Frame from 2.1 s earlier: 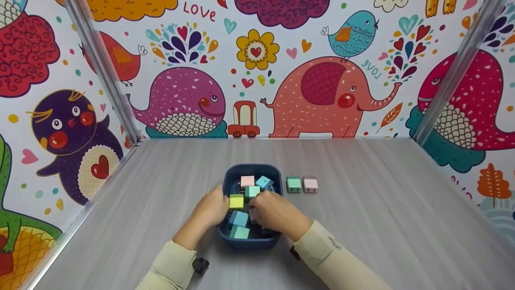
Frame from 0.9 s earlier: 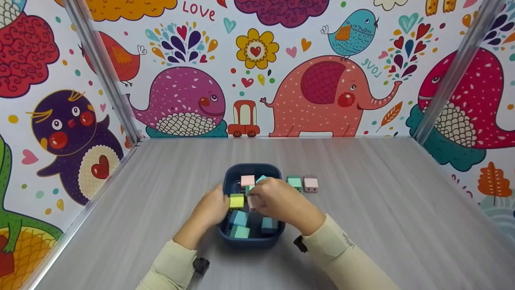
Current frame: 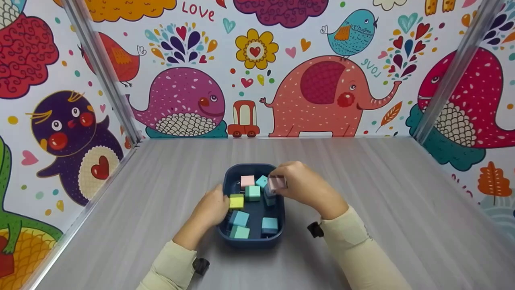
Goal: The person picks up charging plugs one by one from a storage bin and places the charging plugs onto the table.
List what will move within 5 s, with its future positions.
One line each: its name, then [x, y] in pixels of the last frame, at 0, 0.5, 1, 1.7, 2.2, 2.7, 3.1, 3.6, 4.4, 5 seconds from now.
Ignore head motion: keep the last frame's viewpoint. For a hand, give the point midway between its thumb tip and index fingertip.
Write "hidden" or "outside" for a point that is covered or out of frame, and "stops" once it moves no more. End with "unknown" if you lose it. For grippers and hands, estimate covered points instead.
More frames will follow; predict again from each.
pink charging plug: [278, 183] [293, 175] [308, 174] [324, 176] [327, 180] [327, 184] stops
right hand: [272, 189] [288, 180] [304, 179] [320, 180] [324, 182] [324, 184] [325, 186] [324, 186] [323, 183] [315, 177]

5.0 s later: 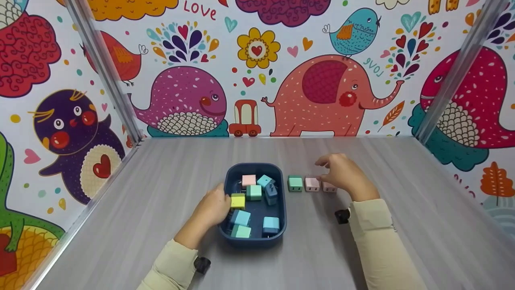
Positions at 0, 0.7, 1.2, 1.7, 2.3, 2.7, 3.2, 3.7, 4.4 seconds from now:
light blue charging plug: [271, 224] [271, 224] [271, 224] [271, 224] [267, 225] [266, 223] [261, 214] [262, 213] hidden
right hand: [317, 176] [294, 178] [278, 190] [265, 206] [260, 225] [260, 225] [257, 216] stops

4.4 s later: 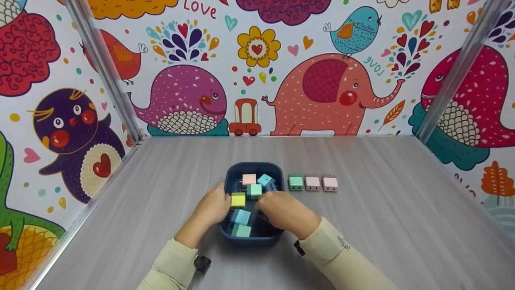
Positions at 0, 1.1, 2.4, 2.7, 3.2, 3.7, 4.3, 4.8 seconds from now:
light blue charging plug: hidden hidden [260, 217] [259, 217] [260, 216] [260, 215] [262, 209] [267, 205]

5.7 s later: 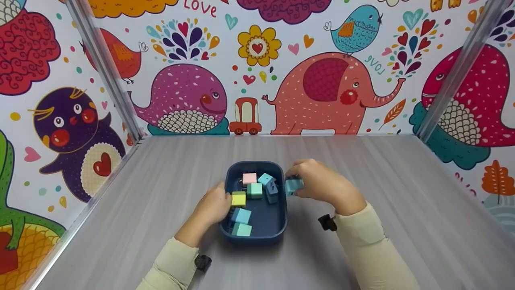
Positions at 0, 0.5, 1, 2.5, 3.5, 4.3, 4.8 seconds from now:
light blue charging plug: [294, 186] [313, 178] [333, 174] [346, 182] stops
right hand: [290, 191] [309, 182] [328, 179] [343, 185] stops

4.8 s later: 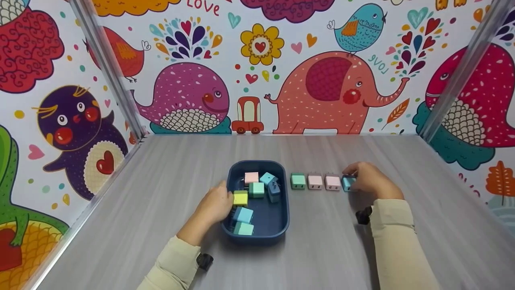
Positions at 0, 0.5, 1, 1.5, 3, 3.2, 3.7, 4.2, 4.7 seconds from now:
light blue charging plug: [243, 215] [243, 215] [243, 215] [243, 215] [243, 215] [244, 217] [245, 218] [253, 219] [260, 215]
right hand: [345, 186] [344, 184] [334, 179] [322, 177] [250, 216] [245, 219] [246, 221] [254, 219] [259, 216]

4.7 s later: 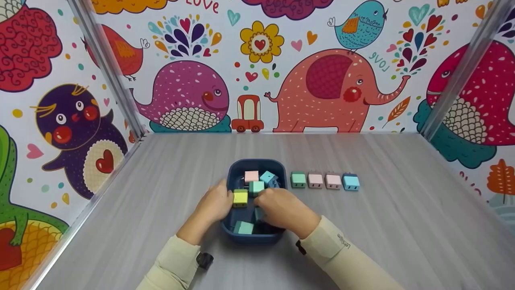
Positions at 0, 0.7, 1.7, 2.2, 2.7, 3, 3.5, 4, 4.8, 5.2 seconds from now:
light blue charging plug: [260, 214] [260, 213] [258, 210] [262, 202] [271, 194] [278, 191] [297, 188] [320, 187] [355, 185] [366, 185]
right hand: [259, 215] [260, 215] [256, 212] [259, 205] [268, 199] [276, 195] [293, 194] [315, 192] [348, 190] [359, 189]

